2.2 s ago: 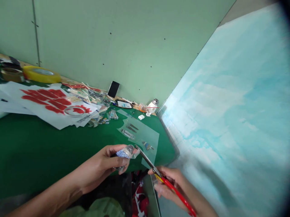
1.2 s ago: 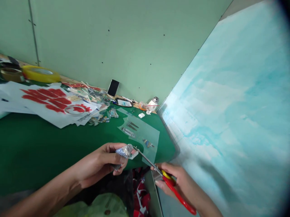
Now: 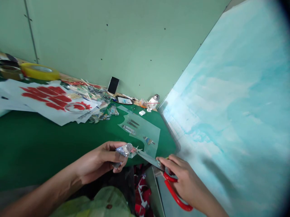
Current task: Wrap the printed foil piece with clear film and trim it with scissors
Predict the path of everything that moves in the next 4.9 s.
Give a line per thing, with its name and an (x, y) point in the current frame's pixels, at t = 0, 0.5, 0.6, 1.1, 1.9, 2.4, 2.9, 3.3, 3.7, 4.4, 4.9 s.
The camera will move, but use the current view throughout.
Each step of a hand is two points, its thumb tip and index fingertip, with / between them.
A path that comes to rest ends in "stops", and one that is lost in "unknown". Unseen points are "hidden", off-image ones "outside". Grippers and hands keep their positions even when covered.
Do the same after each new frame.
red and yellow handled scissors: (165, 172) (163, 168) (163, 167) (163, 163) (162, 165) (165, 160) (165, 161) (164, 160) (161, 161) (159, 158) (171, 140)
left hand: (127, 159)/(131, 158) (125, 158)/(133, 156) (125, 158)/(133, 156) (127, 156)/(133, 157) (129, 154)/(134, 155) (129, 158)/(131, 161) (129, 159)/(132, 162) (129, 157)/(134, 160) (132, 154)/(133, 159) (130, 154)/(135, 151) (126, 152)/(127, 158)
right hand: (170, 174)/(156, 161) (170, 170)/(158, 156) (170, 169)/(159, 156) (167, 163)/(161, 150) (166, 166)/(157, 153) (171, 162)/(161, 149) (170, 162)/(163, 149) (169, 161)/(161, 148) (169, 161)/(159, 149) (165, 157)/(157, 147) (173, 142)/(171, 135)

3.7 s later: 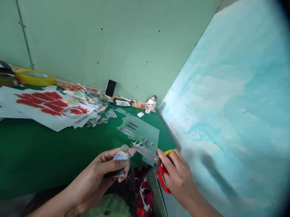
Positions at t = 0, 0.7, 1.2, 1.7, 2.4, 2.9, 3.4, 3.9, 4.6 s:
red and yellow handled scissors: (160, 163) (158, 160) (170, 140) (166, 140) (161, 140) stops
printed foil piece with clear film: (121, 156) (120, 154) (116, 155) (121, 153) (113, 159) (110, 160) (119, 153) (117, 153) (117, 157)
left hand: (129, 158)/(131, 162) (127, 158)/(133, 154) (123, 156)/(124, 162) (115, 153)/(128, 144) (107, 156)/(123, 149) (103, 156)/(118, 149) (102, 161)/(111, 154) (113, 158)/(117, 165) (112, 159)/(115, 171)
right hand: (168, 163)/(158, 151) (164, 159)/(155, 149) (172, 143)/(170, 136) unknown

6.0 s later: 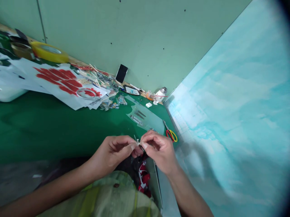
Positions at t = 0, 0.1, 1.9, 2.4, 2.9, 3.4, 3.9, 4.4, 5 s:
red and yellow handled scissors: (169, 132) (169, 132) (175, 149) (160, 153) stops
printed foil piece with clear film: (139, 144) (139, 144) (145, 114) (148, 117) (145, 116) (145, 117) (148, 118) (148, 118) (147, 121)
left hand: (138, 147)/(140, 155) (138, 146)/(140, 156) (137, 120)/(135, 127) (137, 124)/(137, 132) (133, 124)/(134, 132) (134, 126)/(132, 138) (136, 128)/(136, 139) (138, 130)/(136, 142) (139, 130)/(135, 142)
right hand: (143, 144)/(143, 148) (143, 144)/(143, 148) (176, 149)/(171, 142) (169, 159)/(159, 140) (169, 161)/(159, 141) (169, 157)/(158, 139) (172, 154)/(160, 138) (174, 157)/(161, 140) (171, 157)/(157, 143)

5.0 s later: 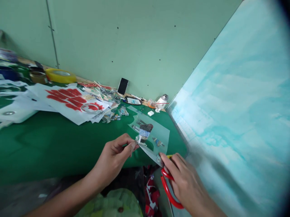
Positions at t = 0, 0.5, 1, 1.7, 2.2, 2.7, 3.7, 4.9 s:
red and yellow handled scissors: (164, 166) (165, 180) (182, 158) (162, 138) (163, 139) (162, 138) (170, 136) (177, 139)
printed foil piece with clear film: (145, 132) (139, 142) (145, 129) (147, 149) (147, 151) (146, 152) (154, 146) (165, 152)
left hand: (137, 142)/(133, 156) (134, 139)/(131, 151) (135, 140)/(133, 152) (133, 147)/(132, 160) (134, 152)/(132, 163) (130, 160)/(129, 167) (132, 167)/(123, 189) (154, 155)/(154, 160)
right hand: (176, 171)/(159, 155) (176, 178)/(158, 163) (174, 160)/(173, 145) (150, 144)/(154, 134) (151, 147)/(155, 134) (150, 144)/(154, 132) (157, 144)/(162, 130) (167, 147)/(168, 134)

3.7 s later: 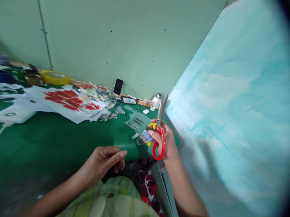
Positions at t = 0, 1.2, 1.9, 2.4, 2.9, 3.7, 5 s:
red and yellow handled scissors: (159, 127) (166, 129) (158, 128) (157, 127) (162, 174) (162, 161) (165, 165)
printed foil piece with clear film: (146, 136) (155, 139) (151, 140) (150, 136) (146, 130) (145, 135) (145, 138)
left hand: (128, 152)/(121, 170) (145, 141)/(146, 145) (145, 147)/(145, 152) (146, 144)/(144, 152) (140, 138)/(137, 143) (141, 143)/(140, 150) (140, 149)/(141, 158)
right hand: (148, 133)/(152, 123) (156, 136)/(157, 126) (150, 136)/(149, 125) (149, 130)/(149, 123) (159, 174)/(155, 160) (166, 164)/(158, 149) (169, 166)/(159, 152)

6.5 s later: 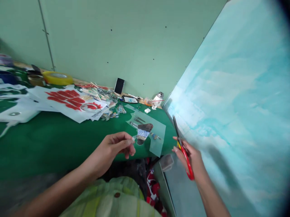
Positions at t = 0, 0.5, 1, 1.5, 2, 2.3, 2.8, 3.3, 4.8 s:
red and yellow handled scissors: (181, 145) (173, 137) (166, 129) stops
printed foil piece with clear film: (143, 133) (139, 126) (143, 127) (144, 127) (144, 128) (144, 128) (144, 129) (143, 129) (135, 133)
left hand: (135, 140)/(133, 147) (132, 131)/(131, 135) (135, 130)/(135, 135) (136, 137)/(137, 141) (131, 137)/(137, 138) (132, 132)/(137, 139) (140, 135)/(138, 142) (139, 136)/(137, 144) (126, 138)/(124, 146)

